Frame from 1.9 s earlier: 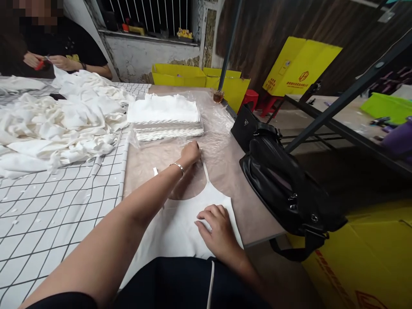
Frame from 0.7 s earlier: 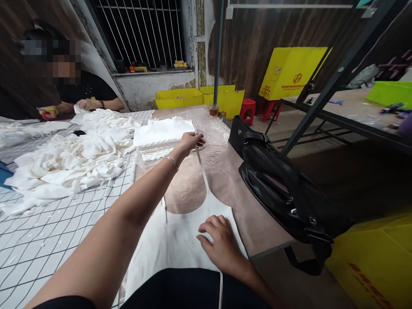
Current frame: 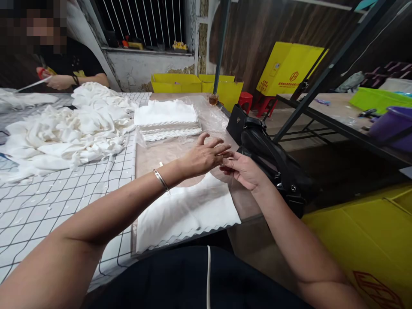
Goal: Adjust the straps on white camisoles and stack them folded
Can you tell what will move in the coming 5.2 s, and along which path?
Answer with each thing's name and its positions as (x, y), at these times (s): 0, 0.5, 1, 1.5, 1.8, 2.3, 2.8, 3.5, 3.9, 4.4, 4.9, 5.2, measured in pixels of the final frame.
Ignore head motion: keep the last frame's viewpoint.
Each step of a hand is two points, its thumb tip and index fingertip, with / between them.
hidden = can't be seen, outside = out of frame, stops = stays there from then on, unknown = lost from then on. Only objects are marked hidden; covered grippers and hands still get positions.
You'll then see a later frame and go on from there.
white camisole with scalloped hem: (187, 210) (190, 213) (195, 214) (192, 215) (190, 217) (191, 216) (190, 209) (195, 208) (194, 210) (193, 212) stops
left hand: (222, 161)/(231, 159) (203, 179)/(203, 171) (197, 200)/(197, 203) (206, 194)/(202, 203) (198, 165)/(211, 177) (214, 170)/(217, 167) (206, 169)/(207, 174) (201, 190)/(196, 186) (200, 190)/(201, 188) (203, 188)/(203, 190) stops
right hand: (222, 161)/(223, 156) (211, 175)/(217, 176) (217, 182)/(214, 181) (204, 175)/(206, 175) (209, 193)/(211, 190) (213, 191)/(210, 192) (227, 193)/(228, 196) (208, 171)/(213, 167) (212, 155)/(219, 152) (198, 184)/(205, 177) (197, 186)/(205, 180) (199, 186)/(208, 181)

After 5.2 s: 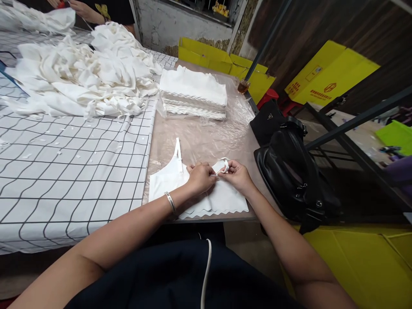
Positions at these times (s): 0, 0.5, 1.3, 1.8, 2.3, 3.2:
white camisole with scalloped hem: (201, 197) (201, 195) (194, 192) (193, 192) (198, 196) (198, 168)
left hand: (216, 176)/(215, 180) (213, 181)/(215, 178) (219, 230)/(225, 204) (219, 231)/(225, 204) (167, 195)/(160, 192) (130, 136)/(129, 120)
right hand: (217, 174)/(225, 170) (220, 174)/(222, 171) (218, 143)/(219, 145) (219, 135)/(222, 139) (233, 168)/(242, 173) (257, 141)/(259, 143)

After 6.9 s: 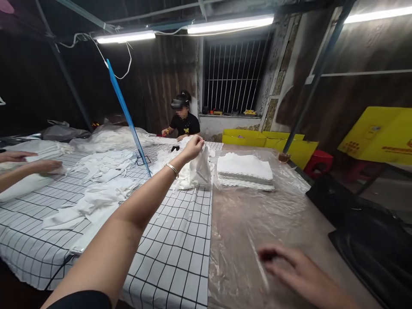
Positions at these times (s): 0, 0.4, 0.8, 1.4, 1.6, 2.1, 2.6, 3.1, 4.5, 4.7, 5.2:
white camisole with scalloped hem: (200, 166) (231, 211) (244, 230) (255, 213) (254, 257) (253, 268) (265, 212) (252, 245) (263, 229) (264, 265) (265, 287)
left hand: (203, 143)/(203, 146) (247, 170)/(245, 164) (257, 195)/(267, 190) (212, 190)/(216, 188) (212, 230)/(216, 227) (225, 234)/(223, 229) (226, 198)/(227, 187) (230, 224)/(223, 221) (226, 227)/(227, 234) (220, 272)/(224, 282) outside/(246, 293)

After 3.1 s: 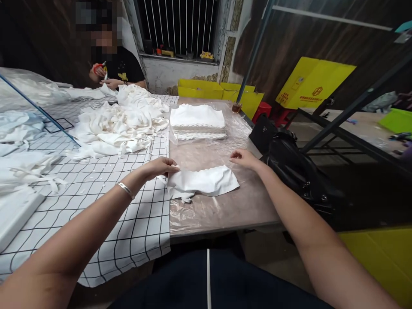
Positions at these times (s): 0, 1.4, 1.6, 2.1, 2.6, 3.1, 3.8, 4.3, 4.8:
white camisole with scalloped hem: (203, 181) (212, 167) (214, 191) (213, 204) (207, 203) (210, 202) (189, 199) (196, 111) (215, 159)
left hand: (183, 170)/(178, 170) (180, 173)/(181, 179) (178, 208)/(182, 213) (197, 229)/(200, 212) (207, 241)/(208, 212) (204, 242)/(207, 215) (200, 218)/(188, 190) (156, 84)/(151, 92) (180, 171)/(183, 178)
right hand: (228, 160)/(231, 158) (250, 172)/(245, 172) (254, 202)/(245, 199) (214, 181)/(214, 181) (185, 166)/(186, 165) (189, 155)/(192, 158) (175, 161)/(175, 147) (259, 79)/(256, 71) (251, 162)/(252, 160)

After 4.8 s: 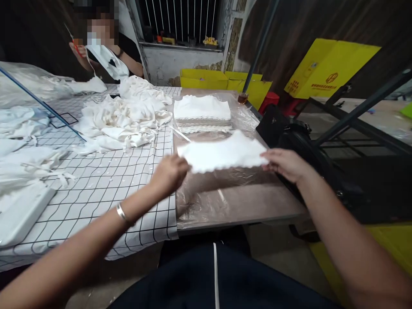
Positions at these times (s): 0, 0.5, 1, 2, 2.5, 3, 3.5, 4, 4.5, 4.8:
white camisole with scalloped hem: (222, 154) (220, 198) (223, 196) (219, 197) (218, 201) (217, 203) (218, 204) (218, 203) (219, 200) (222, 200)
left hand: (186, 166)/(189, 172) (187, 198)/(184, 201) (179, 153)/(180, 155) (201, 164)/(202, 168) (203, 186)/(197, 185) (205, 191)/(203, 194) (207, 191)/(202, 197) (200, 193)/(202, 188) (217, 233)/(220, 209) (219, 239)/(219, 211)
right hand: (260, 156)/(262, 154) (252, 193)/(250, 187) (194, 225)/(190, 205) (212, 195)/(211, 204) (216, 172)/(216, 170) (208, 180)/(211, 177) (204, 189)/(208, 184) (202, 186)/(202, 177) (186, 156)/(186, 151) (221, 133)/(225, 136)

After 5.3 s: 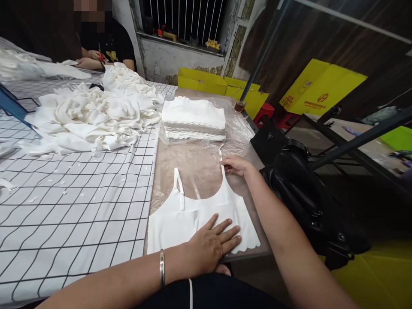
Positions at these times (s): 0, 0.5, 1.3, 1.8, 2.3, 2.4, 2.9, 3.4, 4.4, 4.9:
white camisole with scalloped hem: (201, 222) (202, 219) (205, 239) (209, 229) (207, 231) (207, 230) (206, 230) (205, 229) (206, 228) (209, 233)
left hand: (236, 277)/(243, 239) (234, 277)/(242, 241) (243, 199)/(248, 195) (220, 208)/(220, 204) (229, 208)/(230, 212) (221, 208)/(219, 208) (220, 211)/(217, 209) (221, 210)/(218, 214) (211, 248)/(211, 223) (161, 236)/(154, 246)
right hand: (216, 160)/(222, 162) (234, 130)/(237, 126) (240, 245)/(233, 241) (240, 204)/(240, 194) (233, 209)/(235, 197) (233, 205)/(237, 193) (226, 202)/(231, 192) (225, 207)/(227, 202) (225, 162)/(234, 162) (251, 229)/(263, 235)

